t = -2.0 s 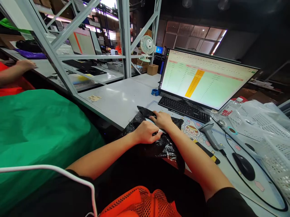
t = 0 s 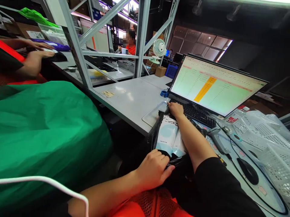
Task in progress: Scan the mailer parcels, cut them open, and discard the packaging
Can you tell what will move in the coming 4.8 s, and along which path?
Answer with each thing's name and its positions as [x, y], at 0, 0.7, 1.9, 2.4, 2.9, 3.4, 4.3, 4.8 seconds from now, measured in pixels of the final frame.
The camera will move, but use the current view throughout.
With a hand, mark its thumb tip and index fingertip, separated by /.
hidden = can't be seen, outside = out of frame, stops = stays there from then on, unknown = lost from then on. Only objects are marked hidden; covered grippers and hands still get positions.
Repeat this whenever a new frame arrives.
black plastic mailer: [173, 142] [170, 153] [157, 184] [159, 186] [157, 186] [163, 182] [168, 186] [174, 200]
light blue beauty box: [166, 135] [166, 135] [148, 197] [151, 200] [151, 201] [147, 187] [155, 191] [164, 195]
light blue beauty box: [180, 145] [180, 145] [172, 204] outside outside [180, 215] outside outside
left hand: [175, 167]/[167, 169] [152, 145]/[155, 147] [163, 201]/[170, 166] [167, 206]/[167, 172] [168, 208]/[168, 182] [159, 210]/[156, 187] outside/[170, 208] outside
right hand: [168, 103]/[171, 107] [167, 111]/[169, 111] [175, 163]/[169, 163] [176, 168]/[171, 170] [175, 166]/[172, 169] [187, 182]/[178, 173] [190, 182]/[186, 181] [156, 170]/[155, 175]

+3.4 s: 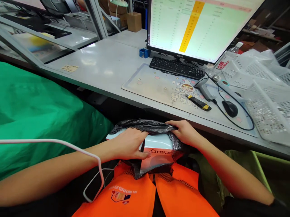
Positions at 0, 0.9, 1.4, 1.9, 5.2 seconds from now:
black plastic mailer: [150, 136] [156, 137] [162, 145] [162, 138] hidden
light blue beauty box: [123, 142] [130, 142] [142, 143] [143, 141] [138, 52]
light blue beauty box: [158, 152] [171, 169] [184, 177] [183, 175] [173, 93]
left hand: [147, 154]/[145, 140] [148, 172]/[156, 150] [158, 178]/[167, 155] [158, 178]/[167, 156] [136, 76]/[141, 73]
right hand: [171, 130]/[163, 126] [174, 130]/[172, 130] [143, 129]/[144, 133] [146, 117]/[142, 123] [265, 108]/[260, 105]

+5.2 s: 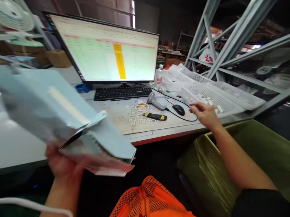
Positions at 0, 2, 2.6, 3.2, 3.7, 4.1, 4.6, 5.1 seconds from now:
light blue beauty box: [48, 108] [108, 119] [64, 107] [49, 122] stops
light blue beauty box: [103, 146] [43, 147] [43, 147] [43, 147] [35, 123] [78, 120] [81, 122] hidden
gray barcode scanner: [156, 102] hidden [149, 91] [152, 96] [151, 96] [143, 121] [142, 109] [157, 104]
left hand: [59, 134]/[71, 123] [77, 128]/[83, 114] [41, 123]/[46, 128] [70, 138]/[61, 129] [72, 127]/[81, 135] [84, 111]/[96, 127] [78, 114]/[85, 131] unknown

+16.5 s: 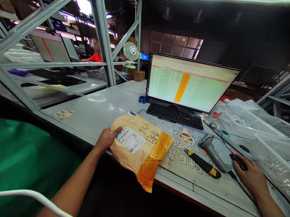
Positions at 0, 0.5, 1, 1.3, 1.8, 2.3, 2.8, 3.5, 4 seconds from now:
black computer mouse: [239, 162] [239, 162] [238, 162] [238, 162] [239, 162] [239, 162] [243, 163] [248, 174] [248, 174]
yellow padded mailer: [140, 146] [140, 147] [140, 147] [140, 147] [140, 147] [143, 146] [142, 145] [148, 152] [147, 156]
left hand: [124, 129]/[122, 132] [122, 128]/[121, 132] [123, 128]/[121, 132] [123, 128]/[120, 133] [122, 128]/[121, 133] [124, 125]/[119, 125] [154, 160]/[154, 142] [180, 196]/[181, 165] [168, 192]/[178, 171]
right hand: [234, 161]/[236, 155] [234, 161]/[236, 155] [234, 161]/[236, 155] [234, 161]/[236, 155] [233, 161]/[234, 156] [235, 162]/[237, 155] [240, 160]/[244, 154] [153, 136]/[153, 125] [145, 136]/[147, 125]

